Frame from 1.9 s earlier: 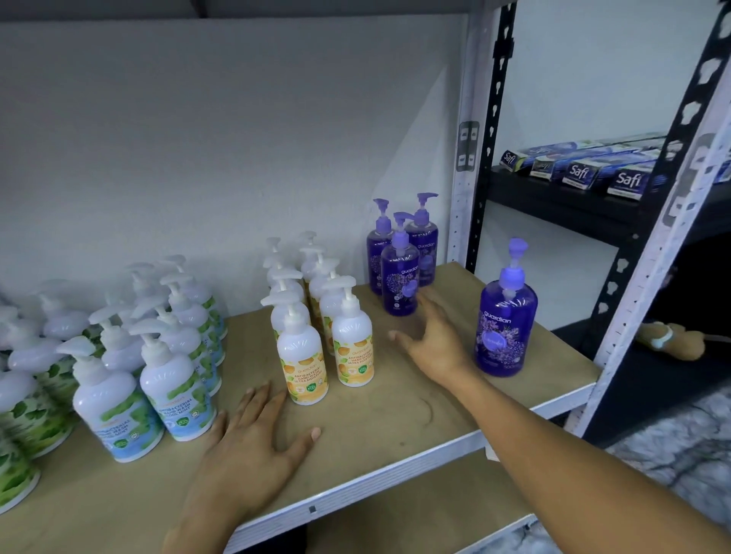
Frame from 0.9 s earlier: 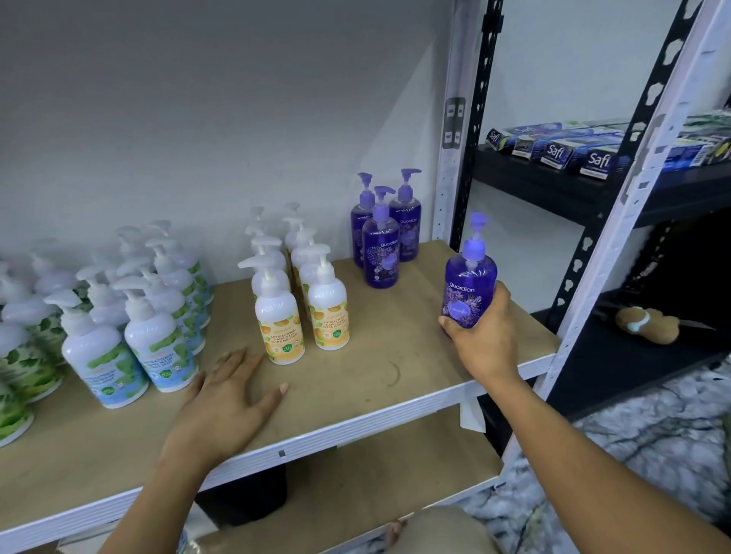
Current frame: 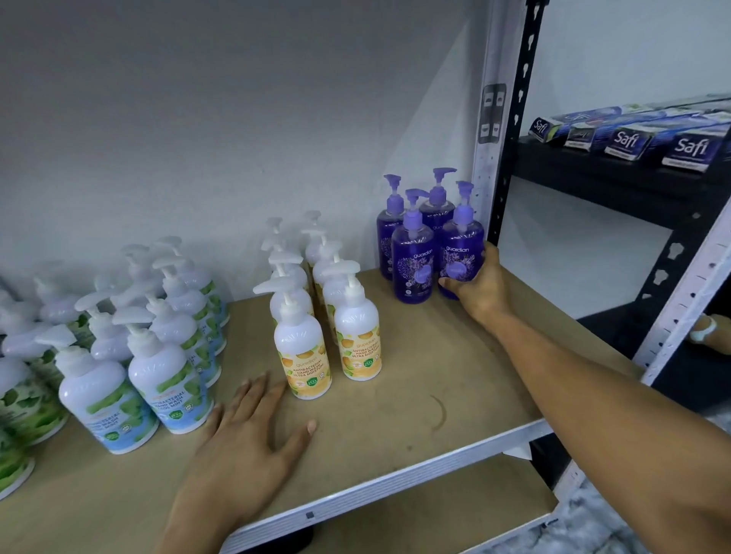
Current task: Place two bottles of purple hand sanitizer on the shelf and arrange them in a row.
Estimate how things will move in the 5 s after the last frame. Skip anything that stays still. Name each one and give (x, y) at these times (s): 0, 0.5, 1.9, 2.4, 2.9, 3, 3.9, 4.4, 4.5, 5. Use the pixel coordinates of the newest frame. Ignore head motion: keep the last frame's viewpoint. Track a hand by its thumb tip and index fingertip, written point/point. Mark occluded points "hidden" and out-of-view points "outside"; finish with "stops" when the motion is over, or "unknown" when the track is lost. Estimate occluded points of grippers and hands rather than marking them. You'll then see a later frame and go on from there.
left hand: (305, 417)/(279, 367) (308, 418)/(281, 366) (309, 422)/(283, 367) (311, 419)/(283, 366) (311, 418)/(283, 364) (307, 423)/(280, 364) (361, 496)/(313, 443) outside outside outside
right hand: (440, 284)/(471, 245) (442, 283)/(481, 241) (446, 283)/(468, 249) (444, 282)/(461, 253) (447, 281)/(464, 252) (448, 281)/(464, 252) (557, 524)/(552, 440) outside outside outside

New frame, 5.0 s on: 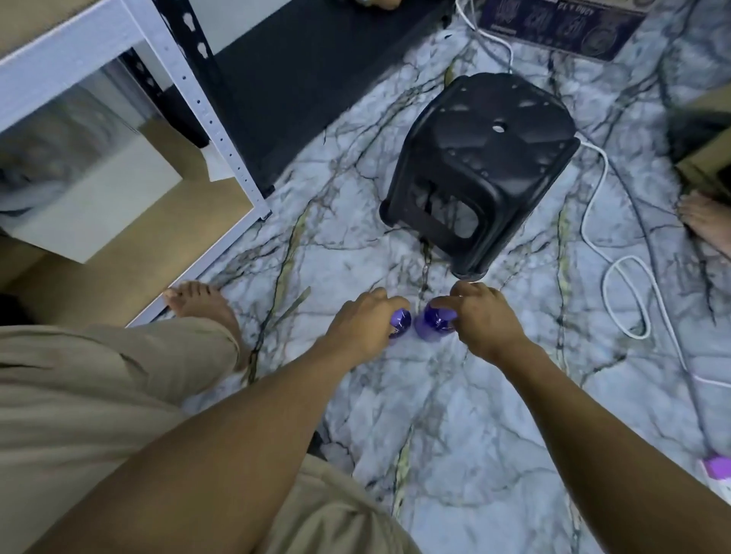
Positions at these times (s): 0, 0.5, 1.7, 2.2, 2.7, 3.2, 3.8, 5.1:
purple pump bottle: (434, 322) (439, 331) outside outside outside outside outside outside
purple pump bottle: (397, 323) (376, 337) outside outside outside outside outside outside
left hand: (387, 332)/(404, 308) (367, 334)/(387, 330) outside unknown
right hand: (464, 322)/(434, 303) (452, 325)/(440, 318) outside outside outside outside outside outside

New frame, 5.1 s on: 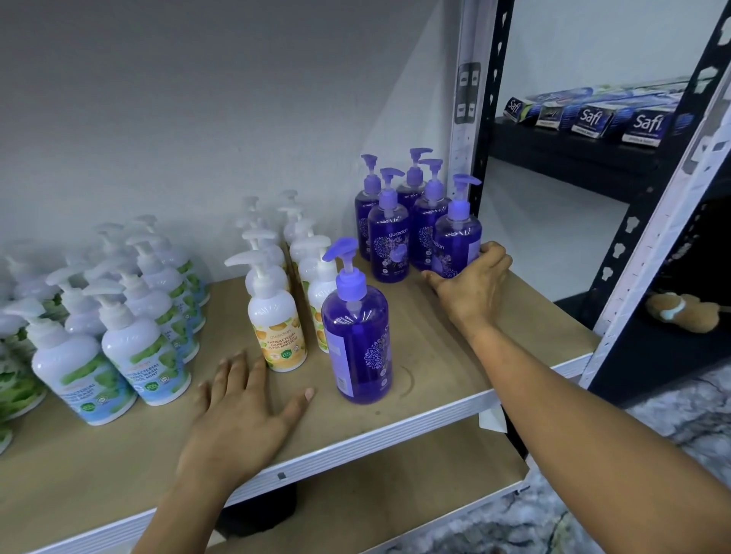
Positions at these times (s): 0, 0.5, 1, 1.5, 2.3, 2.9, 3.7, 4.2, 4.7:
right hand: (422, 275)/(479, 250) (434, 274)/(477, 247) (443, 279)/(471, 245) (431, 279)/(477, 250) (446, 280)/(467, 245) (440, 281)/(467, 248) (441, 280)/(468, 243) (441, 285)/(478, 249) (381, 386)/(390, 320)

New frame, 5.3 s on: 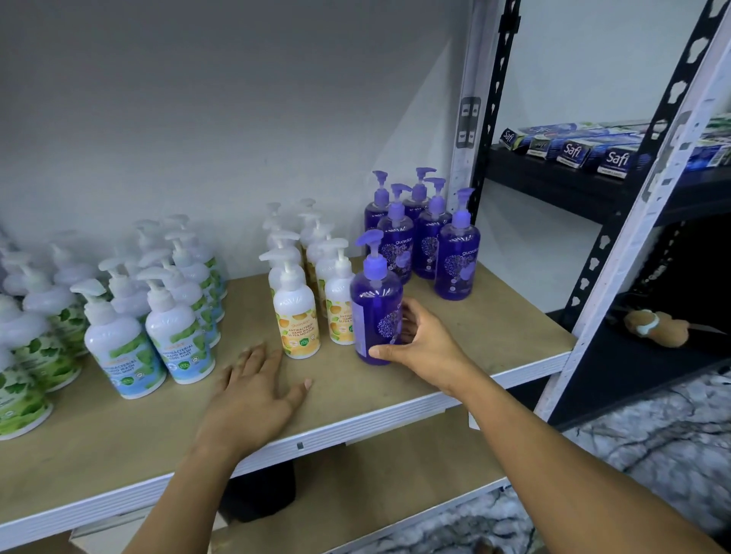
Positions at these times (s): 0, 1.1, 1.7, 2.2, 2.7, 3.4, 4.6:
purple pump bottle: (376, 312) (409, 271) stops
left hand: (304, 373)/(278, 339) (304, 370)/(277, 334) (304, 370)/(277, 333) (304, 370)/(278, 334) (306, 372)/(278, 335) (305, 373)/(278, 335) (303, 344)/(284, 332)
right hand: (369, 356)/(385, 306) (398, 307)/(424, 269) (388, 301)/(430, 272) (397, 296)/(431, 269) (399, 295)/(431, 265) (407, 301)/(432, 285) (339, 335)/(355, 302)

